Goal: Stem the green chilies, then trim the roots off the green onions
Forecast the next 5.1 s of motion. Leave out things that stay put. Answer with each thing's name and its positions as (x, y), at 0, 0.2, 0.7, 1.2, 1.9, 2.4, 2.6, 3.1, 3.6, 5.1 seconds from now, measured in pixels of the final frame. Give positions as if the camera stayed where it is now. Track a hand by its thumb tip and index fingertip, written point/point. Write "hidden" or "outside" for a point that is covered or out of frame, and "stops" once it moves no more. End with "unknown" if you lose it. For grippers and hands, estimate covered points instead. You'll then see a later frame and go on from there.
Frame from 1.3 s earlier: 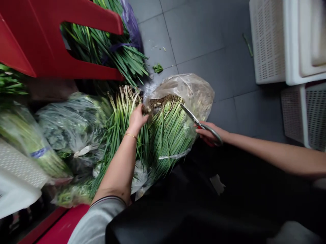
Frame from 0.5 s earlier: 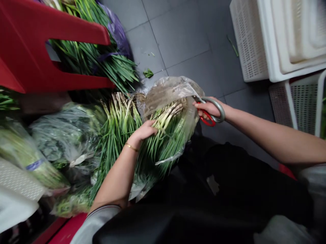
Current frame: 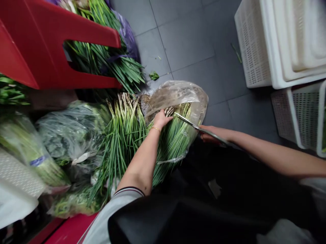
scissors with grey and red handles: (199, 129) (199, 125) (194, 125) (195, 126) (200, 124) (202, 121) (208, 105) (208, 98) (211, 101) (202, 123)
clear plastic bag: (178, 107) (178, 107) (178, 107) (178, 107) (178, 107) (178, 107) (177, 102) (182, 99) (182, 100) (180, 103)
bunch of green onions: (163, 129) (161, 128) (166, 133) (169, 135) (138, 151) (99, 153) (111, 148) hidden hidden hidden
bunch of green onions: hidden hidden hidden hidden hidden hidden hidden (167, 131) (169, 123) (175, 125)
left hand: (171, 119)/(166, 111) (171, 119)/(168, 116) (179, 118)/(175, 121) (183, 121)/(179, 124) (140, 163)/(153, 147) (103, 112)/(88, 104) (166, 115)/(163, 107) (170, 121)/(171, 117) (178, 109)/(169, 104) (177, 114)/(176, 113)
right hand: (201, 138)/(197, 134) (200, 136)/(196, 133) (193, 134)/(192, 130) (192, 133)/(195, 130) (197, 129)/(197, 129) (197, 125)/(198, 126) (194, 108)/(196, 109) (195, 98)/(196, 105) (199, 102)/(200, 106) (202, 130)/(193, 122)

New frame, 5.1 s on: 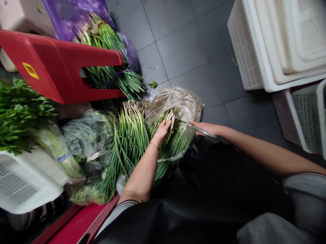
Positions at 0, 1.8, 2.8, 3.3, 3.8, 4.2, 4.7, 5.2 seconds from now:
scissors with grey and red handles: (195, 127) (198, 120) (200, 106) (201, 122) (200, 126) (195, 124) (195, 124) (194, 128)
bunch of green onions: (167, 130) (88, 146) stops
bunch of green onions: hidden hidden (165, 135) (171, 130) (167, 132) (165, 136) (165, 137) (167, 141)
left hand: (171, 120)/(172, 119) (154, 120)/(155, 119) (170, 130)/(167, 123) (176, 136)/(169, 125) (171, 121)/(167, 119) (169, 124)/(168, 118) (171, 126)/(170, 122) (176, 134)/(177, 130)
right hand: (194, 134)/(187, 127) (190, 122)/(190, 121) (195, 110)/(194, 109) (202, 127)/(200, 127) (205, 133)/(197, 127) (198, 131)/(190, 122) (198, 130)/(189, 122) (192, 131)/(190, 126)

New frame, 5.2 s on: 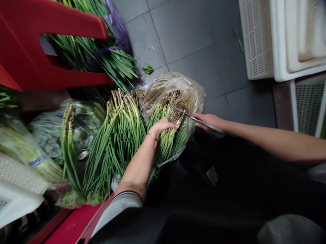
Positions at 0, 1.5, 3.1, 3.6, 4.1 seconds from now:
scissors with grey and red handles: (198, 121) (196, 117) hidden hidden (190, 127)
bunch of green onions: (167, 134) (62, 144) (107, 151) hidden hidden
bunch of green onions: hidden hidden (153, 135) (157, 138) (162, 142)
left hand: (179, 128)/(178, 123) (87, 110)/(84, 106) (156, 127)/(155, 120) (164, 125)/(163, 121) (173, 126)/(171, 129)

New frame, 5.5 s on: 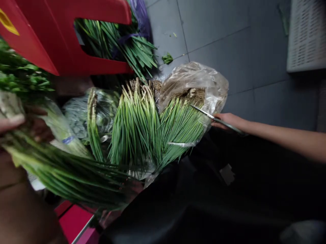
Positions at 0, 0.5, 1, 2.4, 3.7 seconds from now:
scissors with grey and red handles: (215, 119) (219, 117) (218, 81) hidden (216, 114)
bunch of green onions: hidden (131, 126) (124, 132) hidden hidden
bunch of green onions: hidden hidden (176, 122) (181, 123) (113, 143)
right hand: (212, 124)/(214, 122) (214, 121)/(216, 120) (211, 88)/(213, 85) unknown

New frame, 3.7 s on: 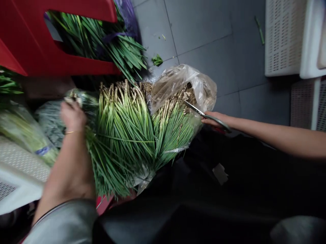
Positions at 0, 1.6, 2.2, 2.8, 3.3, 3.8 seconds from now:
scissors with grey and red handles: (206, 116) (200, 122) (202, 120) (204, 118) (201, 118) (200, 121)
bunch of green onions: hidden (165, 126) (168, 129) (165, 125) (159, 122) (168, 128)
left hand: (81, 102)/(77, 105) (173, 113)/(174, 114) (177, 116)/(178, 120) (176, 116)/(172, 116) (166, 112)/(165, 110) (179, 118)/(173, 114)
right hand: (200, 122)/(203, 122) (198, 128)/(196, 125) unknown

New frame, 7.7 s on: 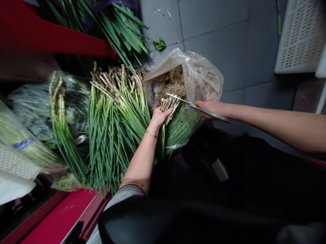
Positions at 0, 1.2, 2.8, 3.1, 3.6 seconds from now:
scissors with grey and red handles: (198, 108) (198, 114) hidden (201, 109) (213, 98)
bunch of green onions: (163, 122) hidden (102, 133) hidden hidden
bunch of green onions: hidden hidden (167, 113) (169, 115) (172, 104)
right hand: (198, 114)/(194, 110) (195, 119)/(198, 118) unknown

